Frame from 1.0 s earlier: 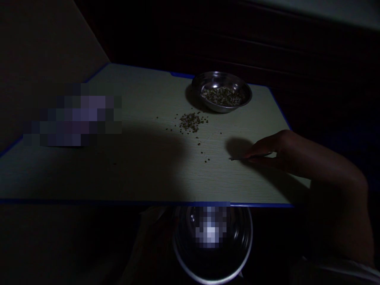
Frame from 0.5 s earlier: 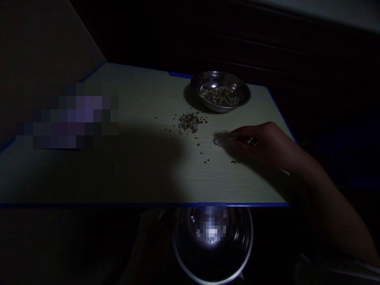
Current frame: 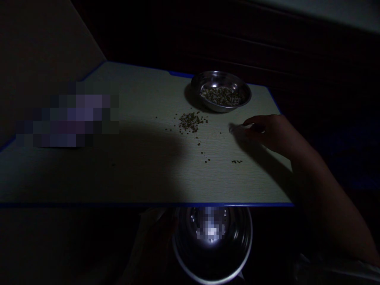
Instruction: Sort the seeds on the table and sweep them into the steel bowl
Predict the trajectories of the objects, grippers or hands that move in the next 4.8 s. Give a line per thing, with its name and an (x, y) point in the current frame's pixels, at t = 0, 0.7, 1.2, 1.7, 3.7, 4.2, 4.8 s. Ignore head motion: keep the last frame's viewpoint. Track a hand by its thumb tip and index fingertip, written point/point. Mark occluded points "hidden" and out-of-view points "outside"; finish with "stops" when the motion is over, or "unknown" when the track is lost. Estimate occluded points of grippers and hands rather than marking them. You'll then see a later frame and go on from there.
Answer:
small translucent plastic scraper: (237, 128) (237, 126) (225, 130) (224, 124) (222, 164) (229, 146) (230, 167)
small cluster of seeds: (237, 162) (237, 162) (237, 162) (237, 162) (237, 162) (237, 162) (234, 173)
right hand: (246, 133)/(241, 127) (244, 130)/(240, 123) (237, 133)/(228, 128) (237, 126)/(229, 121) (236, 167)/(221, 166) (250, 153)/(236, 147) (248, 178)/(228, 164)

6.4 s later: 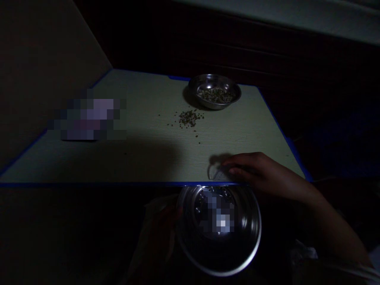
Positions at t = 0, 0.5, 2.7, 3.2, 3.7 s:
small translucent plastic scraper: (218, 172) (213, 170) (208, 143) (209, 143) (222, 130)
large steel bowl: (218, 225) hidden (206, 220) stops
right hand: (233, 172)/(219, 169) (226, 172)/(214, 171) (208, 136)/(207, 130) (208, 136)/(208, 130) (226, 125)/(225, 115)

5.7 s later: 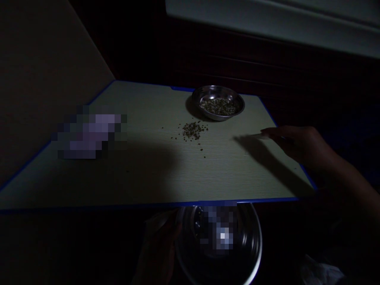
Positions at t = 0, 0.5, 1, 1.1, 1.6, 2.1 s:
small translucent plastic scraper: (256, 136) (247, 140) (248, 160) (252, 163) (236, 143) (229, 135)
right hand: (273, 139)/(261, 133) (259, 149)/(250, 140) (268, 174)/(250, 162) (267, 177)/(250, 166) (248, 149)/(234, 144) (242, 140)/(230, 132)

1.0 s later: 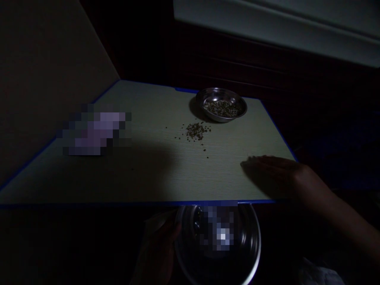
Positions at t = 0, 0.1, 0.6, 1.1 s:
small translucent plastic scraper: (250, 162) (254, 165) (238, 144) (232, 136)
right hand: (270, 176)/(252, 163) (269, 179)/(252, 167) (250, 151)/(236, 146) (244, 141)/(233, 134)

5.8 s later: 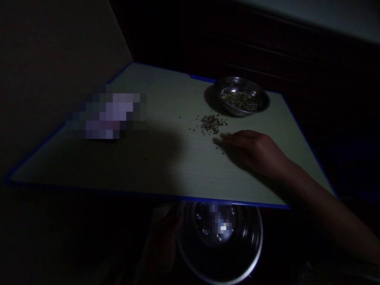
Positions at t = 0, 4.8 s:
small translucent plastic scraper: (224, 138) (267, 129)
right hand: (235, 149)/(221, 140) (268, 128)/(265, 120)

